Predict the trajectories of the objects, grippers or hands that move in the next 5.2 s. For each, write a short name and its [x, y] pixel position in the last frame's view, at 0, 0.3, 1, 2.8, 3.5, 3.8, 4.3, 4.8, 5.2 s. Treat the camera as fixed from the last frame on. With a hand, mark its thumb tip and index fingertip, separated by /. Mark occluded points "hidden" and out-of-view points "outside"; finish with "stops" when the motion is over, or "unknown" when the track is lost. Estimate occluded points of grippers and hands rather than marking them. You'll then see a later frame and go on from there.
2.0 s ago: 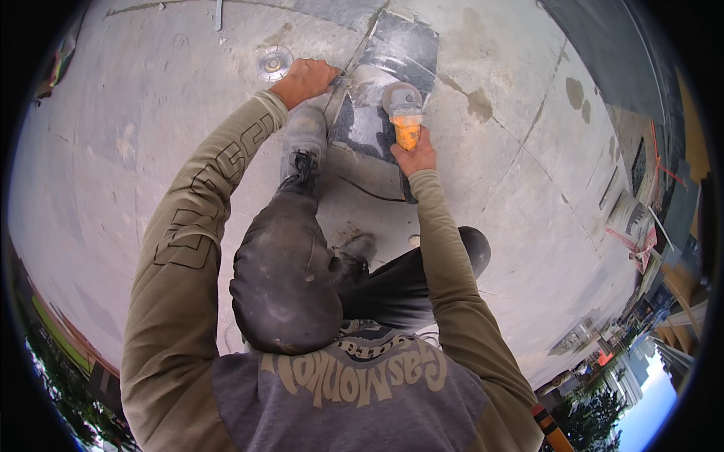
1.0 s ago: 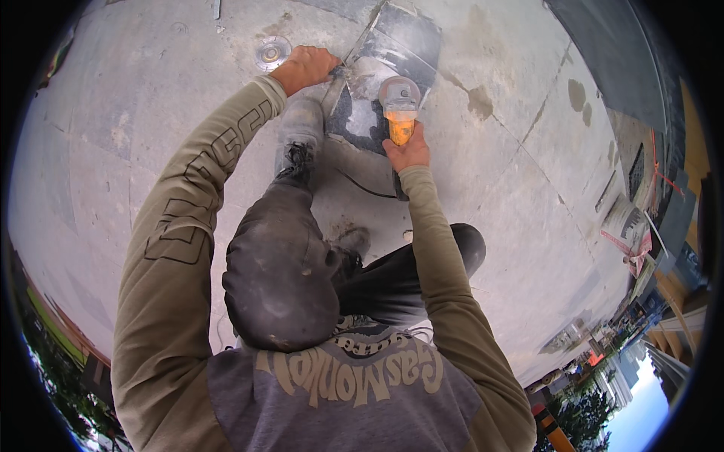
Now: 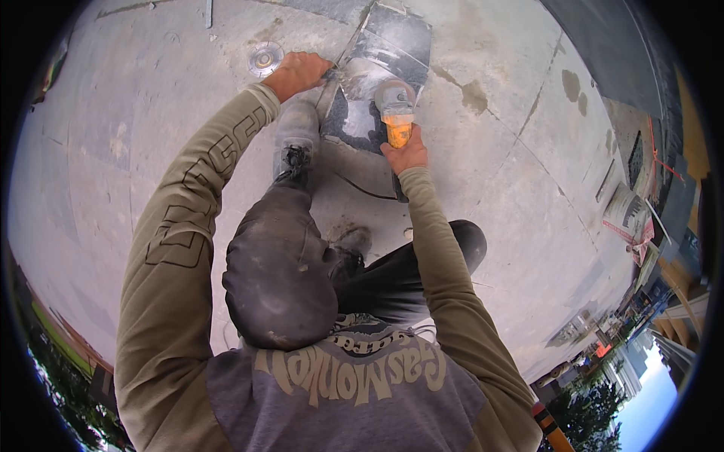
orange angle grinder: [398, 132] [410, 129] [390, 124] [373, 102] [364, 98] [412, 115] [394, 117] [380, 112] [401, 126]
left hand: [321, 82]/[328, 64] [321, 82]/[327, 64] [322, 85]/[325, 69] [321, 86]/[324, 71] [322, 88]/[324, 72] [324, 87]/[327, 71] [324, 87]/[326, 71] [323, 85]/[326, 70] [305, 35]/[301, 36]
right hand: [383, 144]/[407, 126] [393, 137]/[418, 119] [377, 136]/[401, 116] [357, 113]/[385, 100] [352, 112]/[381, 99] [391, 113]/[417, 110] [376, 124]/[405, 115] [366, 124]/[393, 109] [382, 135]/[406, 129]

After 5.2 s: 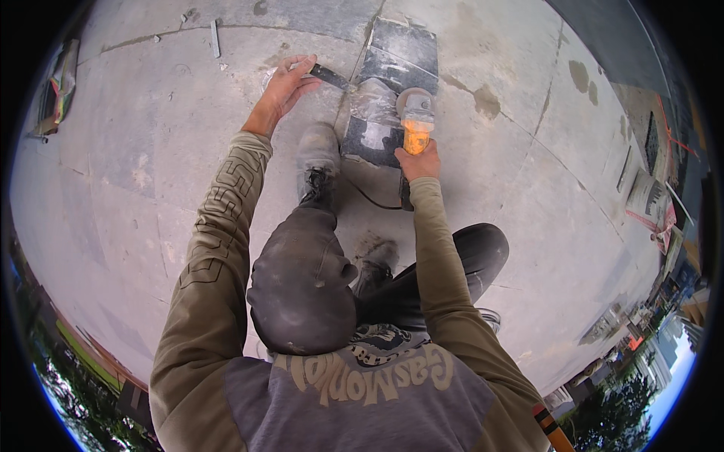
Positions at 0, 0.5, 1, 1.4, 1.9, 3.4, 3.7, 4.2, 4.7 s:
orange angle grinder: [416, 139] [402, 139] [389, 127] [387, 118] [384, 120] [386, 128] [385, 128] [384, 120] [384, 120]
left hand: [312, 59]/[308, 59] [340, 41]/[338, 47] [346, 41]/[343, 46] stops
right hand: [399, 150]/[422, 141] [388, 151]/[411, 139] [377, 139]/[399, 125] [373, 130]/[396, 119] [371, 132]/[394, 121] [374, 141]/[395, 127] [374, 141]/[395, 129] [373, 132]/[394, 121] [373, 134]/[395, 121]

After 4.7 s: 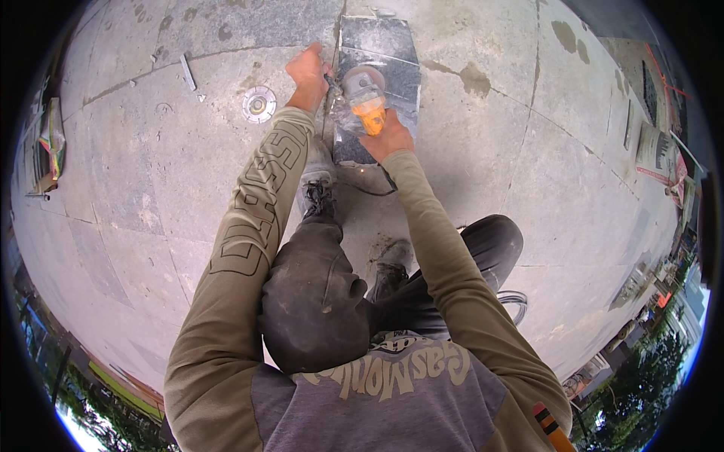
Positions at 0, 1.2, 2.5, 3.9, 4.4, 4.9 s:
orange angle grinder: [372, 120] [385, 134] [408, 124] [393, 137] [387, 133] [387, 133]
right hand: [363, 136]/[383, 118] [378, 148]/[394, 125] [389, 137]/[409, 119] [379, 151]/[402, 131] stops

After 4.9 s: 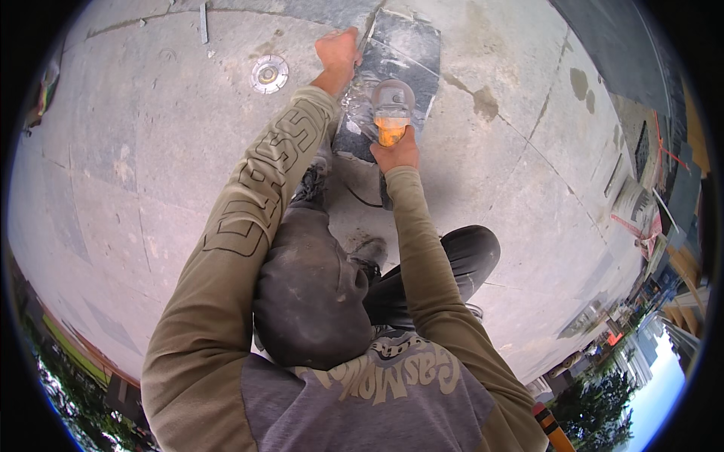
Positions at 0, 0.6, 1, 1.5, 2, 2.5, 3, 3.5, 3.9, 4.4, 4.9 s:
orange angle grinder: [390, 133] [386, 136] [385, 133] [390, 129] [385, 119] [393, 133] [390, 123] [398, 132] [394, 135] [388, 125] [392, 128]
right hand: [374, 146]/[400, 132] [373, 149]/[396, 133] [372, 147]/[397, 131] [377, 140]/[401, 126] [372, 131]/[396, 115] [377, 145]/[403, 131] [374, 135]/[401, 122] [378, 139]/[404, 128] [374, 142]/[400, 132] [369, 135]/[396, 125] [370, 135]/[397, 129]

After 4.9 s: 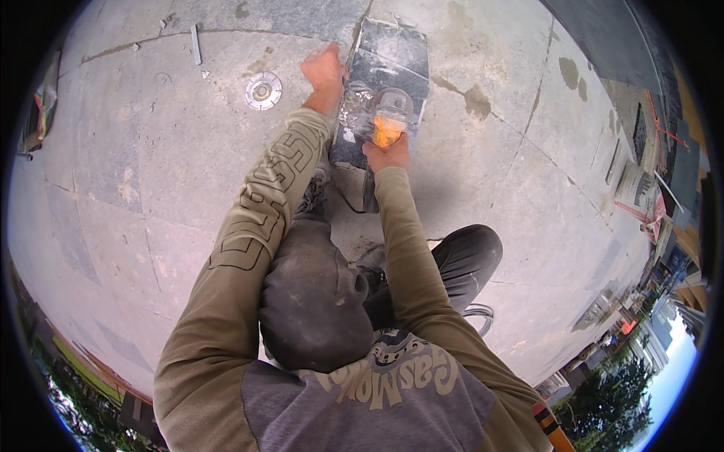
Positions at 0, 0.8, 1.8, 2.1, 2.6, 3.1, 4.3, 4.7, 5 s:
orange angle grinder: [387, 134] [385, 135] [380, 147] [386, 150] [384, 146] [380, 159] [443, 148] [445, 122] [443, 122]
left hand: [337, 46]/[332, 54] [323, 54]/[320, 62] [331, 49]/[328, 55] [330, 49]/[327, 56] [324, 54]/[321, 62] [321, 53]/[320, 62] [307, 76]/[297, 70] [393, 202]/[406, 161] [396, 194]/[409, 149]
right hand: [365, 144]/[391, 135] [365, 143]/[392, 134] [368, 162]/[391, 147] [370, 160]/[396, 148] [369, 155]/[397, 146] [365, 172]/[389, 156] [421, 153]/[436, 146] [423, 121]/[431, 120] [420, 121]/[426, 120]

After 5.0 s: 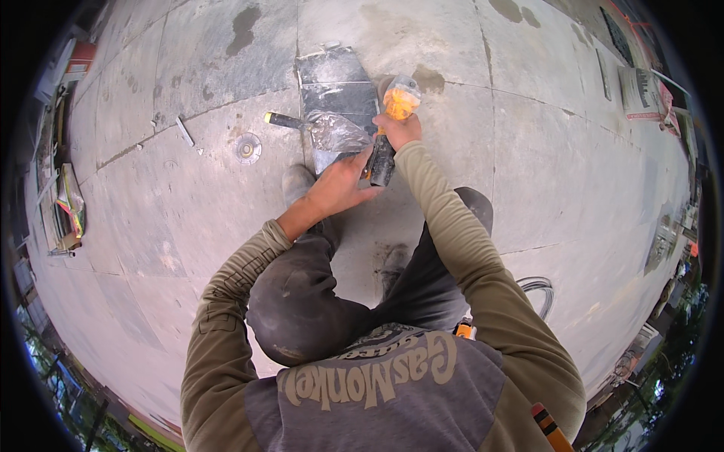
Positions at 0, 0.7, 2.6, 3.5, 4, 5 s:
orange angle grinder: [397, 110] [383, 118] [332, 154] [394, 144] [408, 138] [402, 139]
metal trowel with black and yellow handle: [325, 129] [325, 129] [325, 129] [325, 129] [320, 108] [316, 113]
left hand: [373, 189]/[368, 145] [380, 165]/[386, 160] [338, 186]/[325, 170] [341, 161]/[337, 143] [299, 132]/[297, 132] [296, 143]/[288, 128]
right hand: [375, 119]/[383, 116] [361, 126]/[374, 119] unknown

